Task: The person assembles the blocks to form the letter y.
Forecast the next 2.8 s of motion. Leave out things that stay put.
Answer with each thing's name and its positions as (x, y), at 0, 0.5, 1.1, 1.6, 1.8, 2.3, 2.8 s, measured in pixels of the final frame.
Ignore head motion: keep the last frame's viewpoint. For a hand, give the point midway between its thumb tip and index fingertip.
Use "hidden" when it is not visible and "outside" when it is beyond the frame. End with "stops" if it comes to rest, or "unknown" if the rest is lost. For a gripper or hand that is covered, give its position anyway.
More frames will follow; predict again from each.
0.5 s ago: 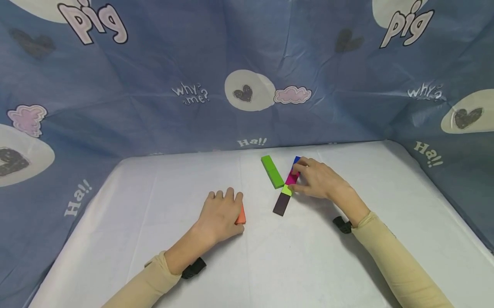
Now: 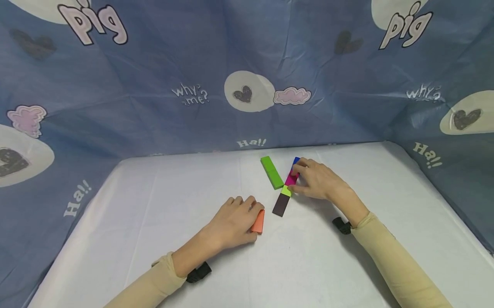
orange block: (258, 221) (268, 227) (273, 226) stops
left hand: (252, 221) (263, 225) (269, 226) (269, 226) (268, 225) (260, 223) (259, 220)

